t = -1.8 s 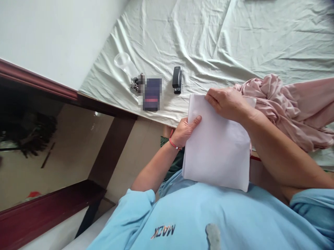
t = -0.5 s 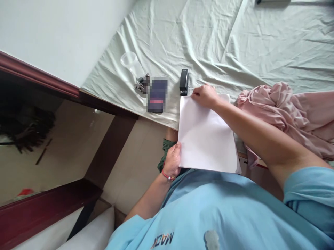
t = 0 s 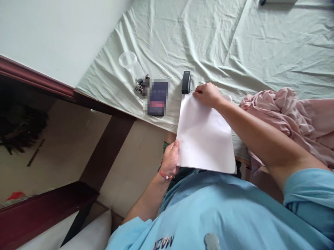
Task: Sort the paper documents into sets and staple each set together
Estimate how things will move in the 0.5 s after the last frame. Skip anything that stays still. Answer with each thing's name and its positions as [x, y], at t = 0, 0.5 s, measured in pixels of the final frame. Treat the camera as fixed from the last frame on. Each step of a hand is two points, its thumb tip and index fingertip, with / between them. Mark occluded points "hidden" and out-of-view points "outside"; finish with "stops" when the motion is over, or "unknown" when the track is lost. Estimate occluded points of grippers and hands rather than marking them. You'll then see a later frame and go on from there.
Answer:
right hand: [196, 93]/[195, 97] [193, 92]/[182, 86]

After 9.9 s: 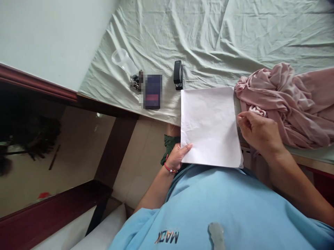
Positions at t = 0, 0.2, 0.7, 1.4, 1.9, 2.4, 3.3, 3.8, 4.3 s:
left hand: [194, 143]/[196, 142] [192, 144]/[194, 142] [193, 144]/[195, 143] [185, 137]/[187, 141] [186, 137]/[189, 138] [178, 139]/[181, 144] [177, 135]/[171, 125] [168, 149]/[173, 149] [165, 146]/[174, 148]
right hand: [239, 119]/[238, 117] [234, 124]/[237, 120] [233, 119]/[232, 126] [234, 119]/[233, 124] stops

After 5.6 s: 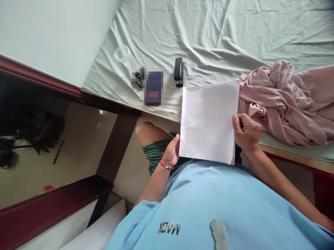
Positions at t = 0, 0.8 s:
left hand: [180, 134]/[189, 134] [190, 137]/[190, 139]
right hand: [234, 117]/[234, 123] [248, 135]/[242, 131]

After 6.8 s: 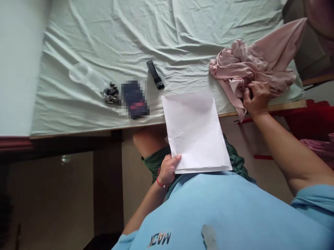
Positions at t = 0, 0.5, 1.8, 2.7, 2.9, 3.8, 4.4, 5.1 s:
stack of white paper documents: [195, 133] [200, 131] [197, 143] [197, 138] [198, 137] [206, 134] [200, 137] [208, 132]
left hand: [184, 154]/[184, 155] [186, 151]/[183, 156] [190, 166]/[189, 165] [191, 158]/[189, 154] [185, 155]/[186, 152] [187, 157]/[186, 151] [183, 156]/[185, 152] [181, 154]/[182, 148]
right hand: [245, 90]/[245, 87] [244, 90]/[246, 87] [247, 127]/[242, 124] [214, 140]/[213, 134] [215, 140]/[213, 136] [230, 136]/[229, 131] [218, 143]/[217, 137] [231, 137]/[231, 130]

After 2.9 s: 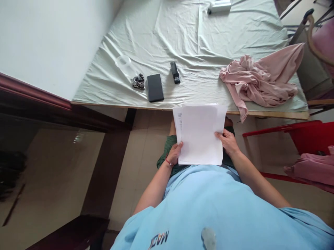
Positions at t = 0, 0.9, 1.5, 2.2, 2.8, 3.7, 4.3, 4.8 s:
stack of white paper documents: [200, 135] [208, 133] [201, 135] [210, 132] [203, 136] [206, 136] [205, 135] [209, 125]
left hand: [184, 142]/[186, 143] [186, 144]/[186, 142] [183, 143]/[185, 143] [181, 141]/[183, 139] [183, 143]/[184, 140] [184, 143]/[187, 143] [187, 148]/[189, 146] [185, 137]/[185, 132]
right hand: [214, 133]/[213, 131] [228, 131]/[228, 128] [216, 135]/[217, 132] [229, 132]/[231, 128] [220, 134]/[222, 130] [219, 138]/[221, 134] [219, 138]/[220, 132] [224, 130]/[226, 124]

